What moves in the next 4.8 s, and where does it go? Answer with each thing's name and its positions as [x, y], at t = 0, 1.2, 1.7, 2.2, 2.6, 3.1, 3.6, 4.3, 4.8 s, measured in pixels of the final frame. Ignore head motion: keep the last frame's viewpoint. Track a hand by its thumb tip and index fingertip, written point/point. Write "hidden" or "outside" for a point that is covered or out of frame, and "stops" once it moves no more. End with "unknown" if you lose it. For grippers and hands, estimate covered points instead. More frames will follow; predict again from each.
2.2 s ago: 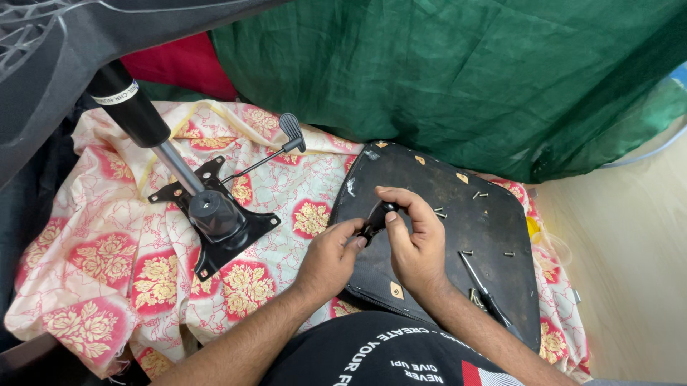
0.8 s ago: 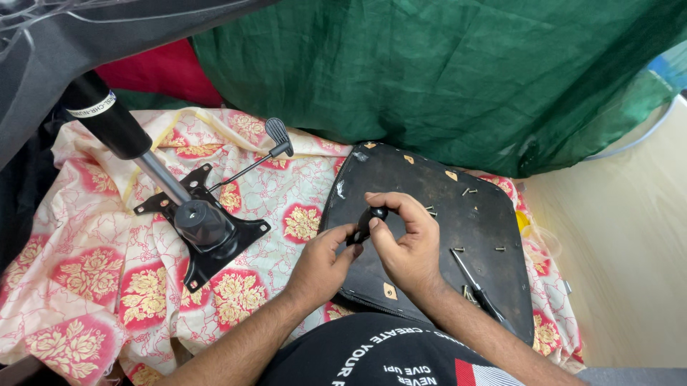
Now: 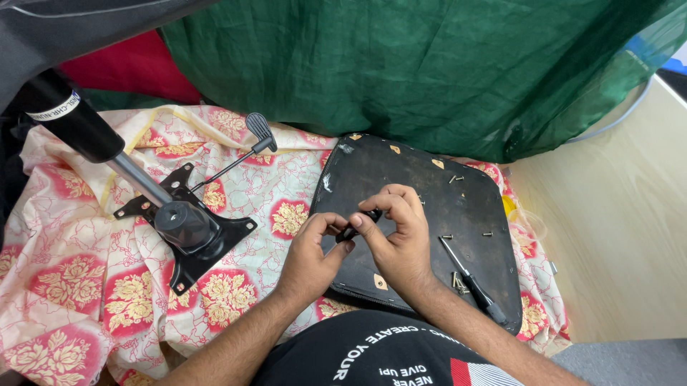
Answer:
black-handled screwdriver: [356, 225] [366, 227] [372, 227] [400, 225] [405, 223] [416, 169] [391, 100] [385, 93] [384, 93]
metal screw: hidden [329, 275] [331, 264] [359, 233] [370, 230] [389, 244] stops
metal screw: [355, 136] [355, 136] [355, 136] [355, 136] [355, 136] [355, 136] [355, 136] [371, 125] [371, 124]
left hand: [351, 243]/[347, 222] [318, 266]/[333, 259] [327, 257]/[330, 257] [359, 238]/[354, 234] [370, 234]/[367, 229] [369, 227]/[364, 206] [374, 214]/[359, 190] stops
right hand: [354, 219]/[365, 205] [365, 220]/[377, 196] [372, 220]/[384, 197] [402, 218]/[420, 194] [409, 219]/[426, 198] [425, 160]/[444, 139] [394, 92]/[402, 70] [386, 78]/[394, 58] [384, 74]/[393, 58]

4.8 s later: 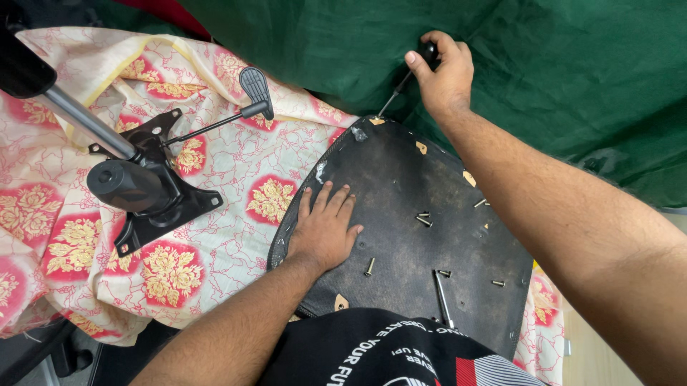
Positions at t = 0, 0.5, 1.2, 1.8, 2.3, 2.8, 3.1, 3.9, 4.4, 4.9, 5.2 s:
right hand: [409, 59]/[426, 40] [420, 63]/[424, 31] [422, 54]/[422, 33] [415, 50]/[418, 32] [413, 52]/[417, 33] [421, 51]/[427, 34] [420, 58]/[428, 37] stops

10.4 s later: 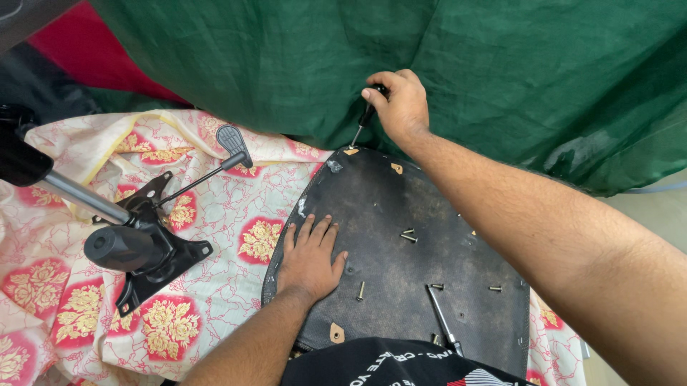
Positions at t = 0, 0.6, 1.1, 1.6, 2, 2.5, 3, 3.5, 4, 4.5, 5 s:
right hand: [369, 96]/[372, 78] [369, 92]/[370, 70] [368, 90]/[368, 70] [368, 94]/[371, 79] [364, 93]/[364, 72] [367, 92]/[369, 69] [370, 90]/[372, 72] [367, 89]/[366, 63] [372, 89]/[373, 64] [367, 87]/[367, 64] [365, 91]/[367, 72]

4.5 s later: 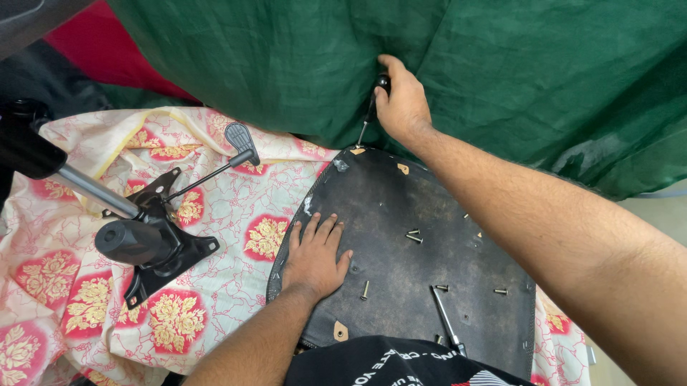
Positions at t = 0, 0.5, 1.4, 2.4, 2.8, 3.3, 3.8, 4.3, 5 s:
right hand: [378, 88]/[379, 65] [376, 92]/[379, 73] [379, 89]/[381, 68] [382, 86]/[383, 63] [378, 88]/[383, 62] [375, 91]/[380, 69] [380, 94]/[384, 67] [376, 91]/[379, 73] [366, 97]/[377, 91]

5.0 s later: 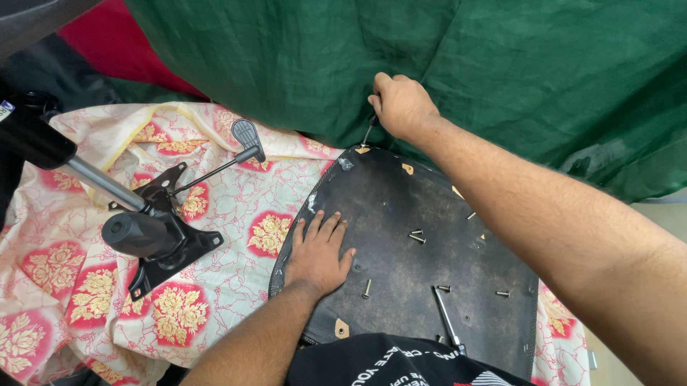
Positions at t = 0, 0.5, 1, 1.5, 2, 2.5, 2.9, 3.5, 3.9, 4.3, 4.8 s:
right hand: [371, 99]/[382, 94] [375, 104]/[380, 93] [386, 98]/[386, 81] [385, 103]/[383, 82] [387, 100]/[388, 84] [381, 97]/[388, 86] [387, 99]/[389, 76] [387, 97]/[388, 71] [385, 102]/[393, 82] [384, 99]/[393, 82] [383, 92]/[388, 76]

